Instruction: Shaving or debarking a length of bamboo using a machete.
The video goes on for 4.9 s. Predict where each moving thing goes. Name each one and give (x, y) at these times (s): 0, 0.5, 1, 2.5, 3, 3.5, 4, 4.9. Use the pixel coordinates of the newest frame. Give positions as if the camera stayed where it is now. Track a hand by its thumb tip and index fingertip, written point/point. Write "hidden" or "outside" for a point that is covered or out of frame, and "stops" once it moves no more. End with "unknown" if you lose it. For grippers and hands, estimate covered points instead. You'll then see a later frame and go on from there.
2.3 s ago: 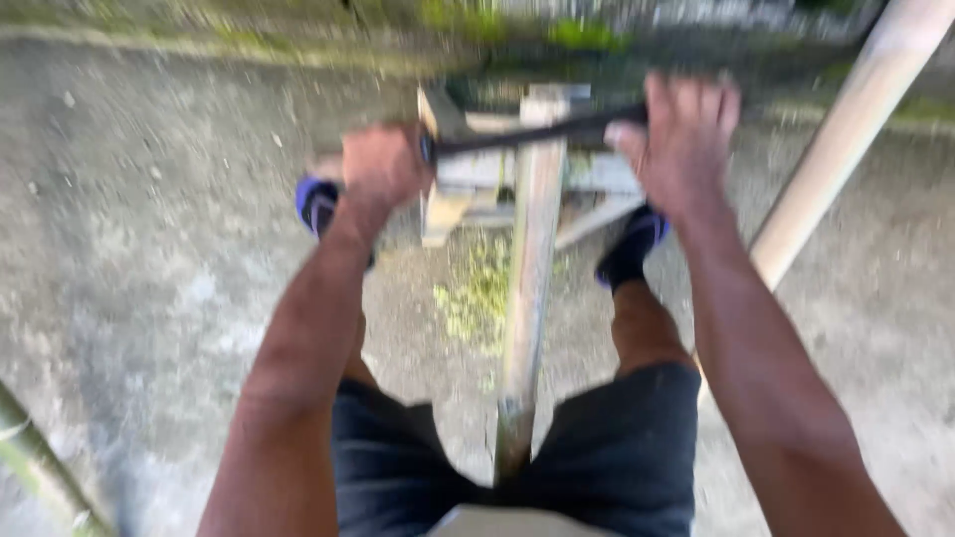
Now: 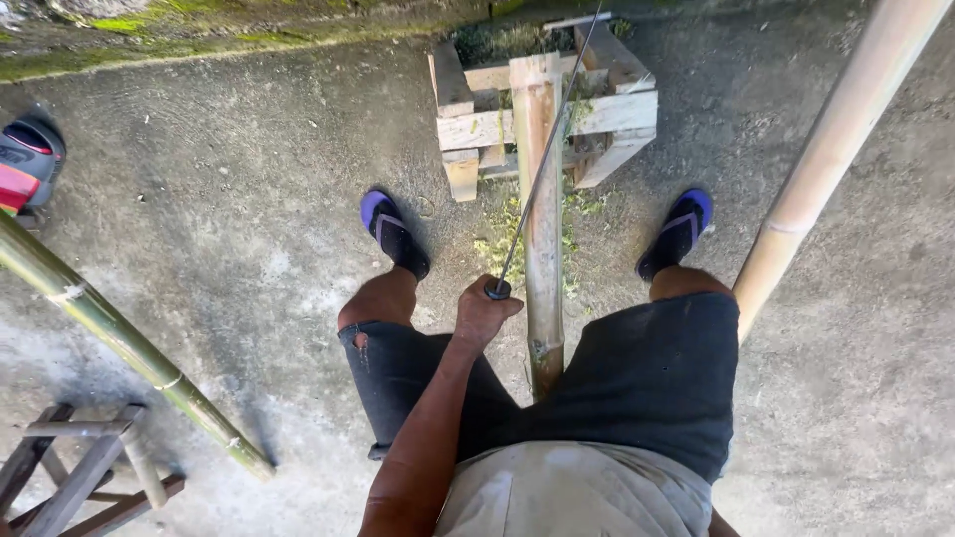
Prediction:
machete with wooden handle: (540, 172) (540, 165) (547, 186) (550, 214) (540, 224) (533, 230) (535, 246) (500, 184)
left hand: (518, 307)/(506, 299) (521, 310)/(509, 300) (533, 319)/(523, 308) (509, 340)/(489, 324) (493, 347)/(479, 331) (483, 334)/(470, 319) (472, 353)/(456, 330) (412, 224)/(402, 218)

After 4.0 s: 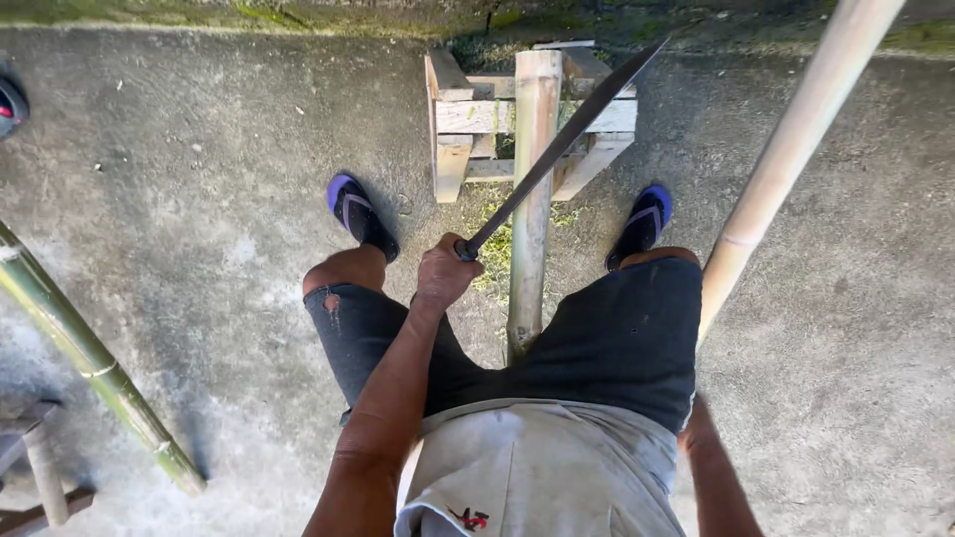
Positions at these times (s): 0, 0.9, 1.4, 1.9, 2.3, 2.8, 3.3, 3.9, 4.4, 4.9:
machete with wooden handle: (543, 164) (523, 88) (508, 63) (514, 65) (512, 56) (524, 20) (521, 60) (509, 82) (510, 52) (504, 66)
left hand: (479, 264)/(463, 246) (436, 125)/(427, 120) (426, 86)/(418, 88) (425, 86)/(409, 76) (427, 88)/(414, 94) (423, 80)/(414, 70) (423, 103)/(423, 85) (425, 75)/(421, 57) (427, 66)/(420, 62) (440, 59)/(432, 53)
right hand: (682, 378)/(673, 368) (596, 63)/(619, 7) (587, 47)/(614, 2) (603, 48)/(626, 2) (602, 54)/(623, 18) (588, 21)/outside (595, 51)/(625, 4) (601, 72)/(624, 32) (609, 46)/(634, 9) (613, 58)/(632, 24)

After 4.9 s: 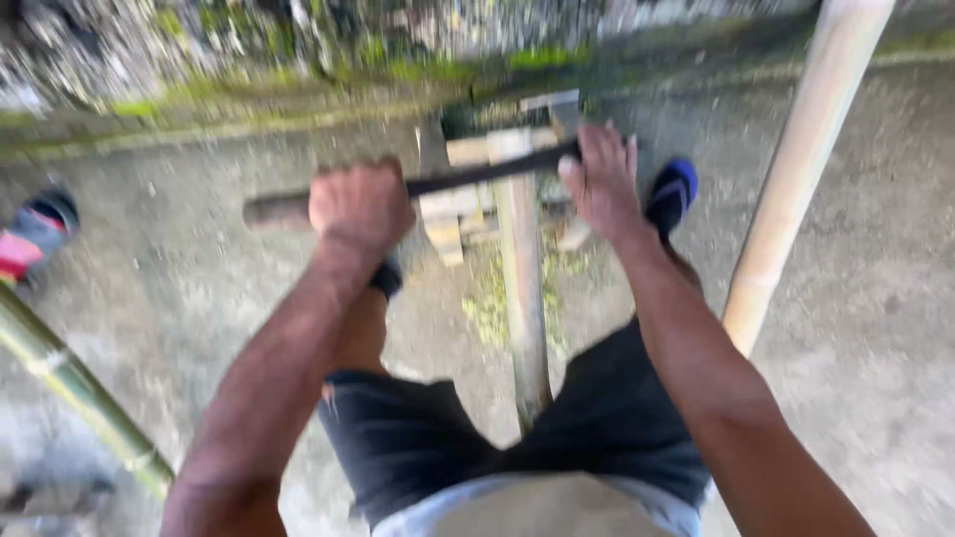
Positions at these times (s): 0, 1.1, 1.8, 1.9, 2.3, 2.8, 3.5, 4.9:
machete with wooden handle: (455, 179) (465, 170) (461, 163) (466, 181) (454, 159) (463, 162) (479, 165) (456, 232)
partly shaved bamboo pole: (522, 283) (522, 283) (522, 283) (522, 283) (522, 283) (522, 283) (522, 283) (531, 303)
left hand: (387, 185)/(380, 179) (397, 181)/(391, 174) (410, 180)/(395, 183) (409, 190)/(398, 190) (404, 176)/(393, 181) (398, 187)/(395, 188) (398, 191)/(389, 178) (402, 271)/(388, 255)
right hand: (566, 158)/(584, 121) (572, 142)/(589, 105) (572, 142)/(584, 110) (572, 134)/(585, 102) (569, 135)/(583, 102) (567, 130)/(586, 96) (559, 117)/(594, 71) (513, 366)/(562, 318)

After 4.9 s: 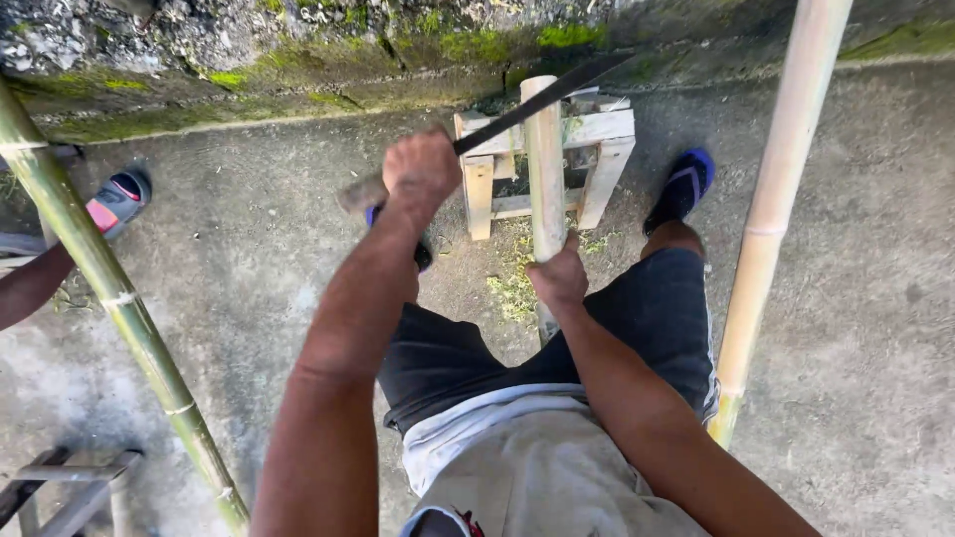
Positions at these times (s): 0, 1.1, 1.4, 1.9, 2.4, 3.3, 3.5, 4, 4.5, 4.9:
machete with wooden handle: (489, 131) (475, 105) (474, 103) (442, 150) (433, 241) (369, 321) (368, 323) (511, 296) (519, 253) (529, 117)
left hand: (444, 161)/(432, 151) (430, 121)/(423, 121) (438, 118)/(422, 114) (440, 192)/(432, 177) (466, 292)/(471, 300) (394, 368)/(421, 380) (380, 375)/(408, 386) (471, 368)/(462, 374) (480, 269)/(463, 282) (489, 133)/(461, 153)
right hand: (532, 273)/(576, 234) (525, 263)/(565, 225) (525, 262)/(564, 223) (525, 260)/(562, 221) (518, 245)/(568, 213) (520, 271)/(524, 277) (745, 247)/(745, 257) (662, 311)/(676, 283) (593, 246)/(601, 238) (590, 116)/(603, 104)

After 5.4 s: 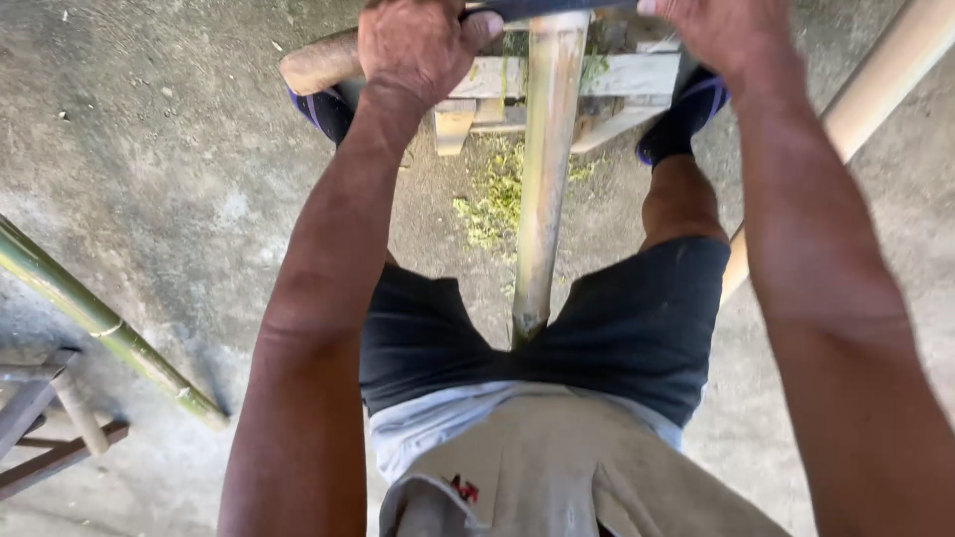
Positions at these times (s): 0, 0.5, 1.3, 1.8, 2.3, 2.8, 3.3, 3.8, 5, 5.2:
machete with wooden handle: (530, 7) (552, 14) (552, 55) (554, 27) (544, 29) (532, 42) (527, 53) (530, 89) (560, 16) (556, 12)
left hand: (505, 49)/(459, 52) (503, 51)/(445, 25) (497, 40)/(455, 52) (461, 54)/(433, 62) (455, 46)/(422, 58) (452, 44)/(418, 58) (436, 58)/(410, 65) (474, 110)/(436, 105) (506, 32)/(465, 43) (507, 34)/(461, 50)

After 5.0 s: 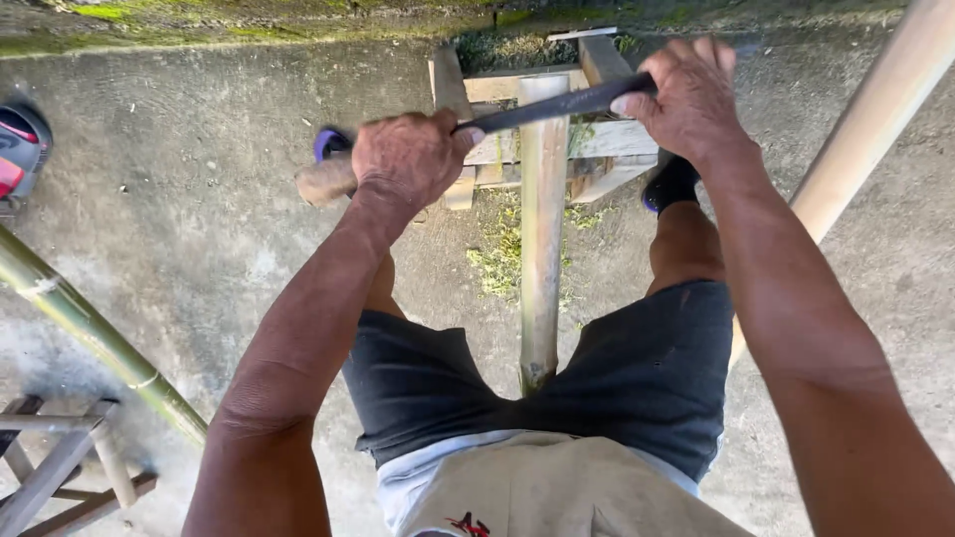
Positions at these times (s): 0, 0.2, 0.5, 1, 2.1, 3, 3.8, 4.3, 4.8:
machete with wooden handle: (530, 113) (526, 109) (513, 118) (546, 106) (530, 141) (539, 332) (529, 306) (533, 154) (532, 146)
left hand: (476, 136)/(441, 144) (476, 138)/(438, 150) (477, 138)/(441, 143) (461, 153)/(435, 152) (496, 163)/(450, 174) (508, 358)/(470, 354) (493, 327)/(462, 330) (499, 171)/(462, 180) unknown

